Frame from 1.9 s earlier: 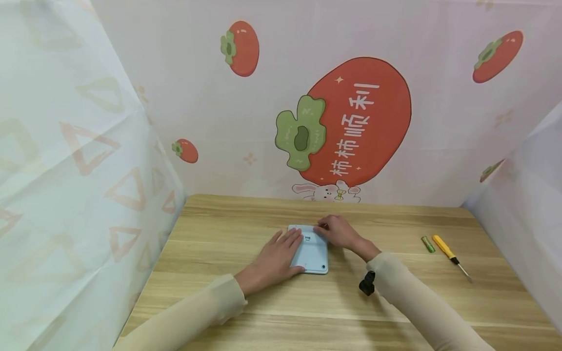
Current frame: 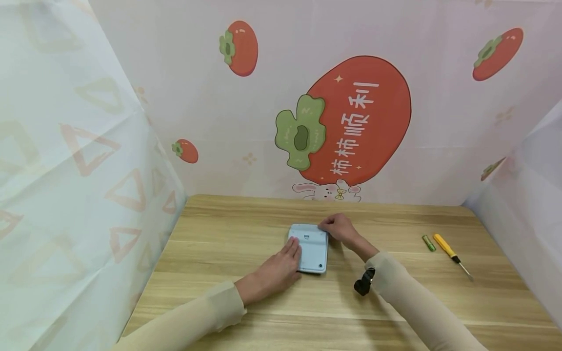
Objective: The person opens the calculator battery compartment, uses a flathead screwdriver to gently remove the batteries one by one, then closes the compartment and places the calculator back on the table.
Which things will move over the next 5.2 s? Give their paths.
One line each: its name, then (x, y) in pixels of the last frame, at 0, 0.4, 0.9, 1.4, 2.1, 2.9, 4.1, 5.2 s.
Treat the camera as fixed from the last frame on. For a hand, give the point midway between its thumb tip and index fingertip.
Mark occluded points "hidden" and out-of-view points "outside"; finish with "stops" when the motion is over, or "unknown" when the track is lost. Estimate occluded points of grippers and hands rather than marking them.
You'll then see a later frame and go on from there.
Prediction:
light blue calculator: (308, 248) (307, 247) (304, 242) (303, 235) (307, 226) (314, 231) (317, 236) (317, 242)
left hand: (296, 262) (295, 260) (289, 250) (289, 245) (297, 240) (306, 242) (304, 241) (300, 258)
right hand: (316, 228) (317, 225) (317, 221) (315, 212) (315, 207) (320, 211) (315, 213) (302, 222)

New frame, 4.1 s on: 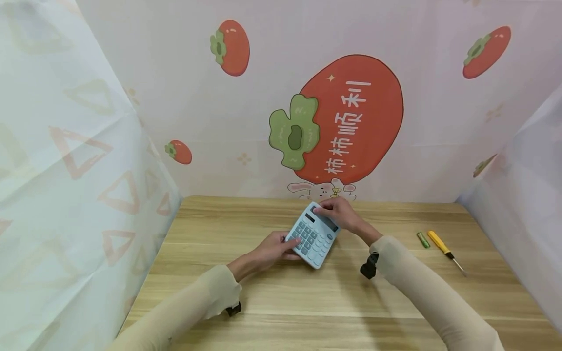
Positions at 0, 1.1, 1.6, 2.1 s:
left hand: (299, 240) (295, 258) (293, 257) (290, 258)
right hand: (311, 213) (297, 221) (294, 219) (291, 222)

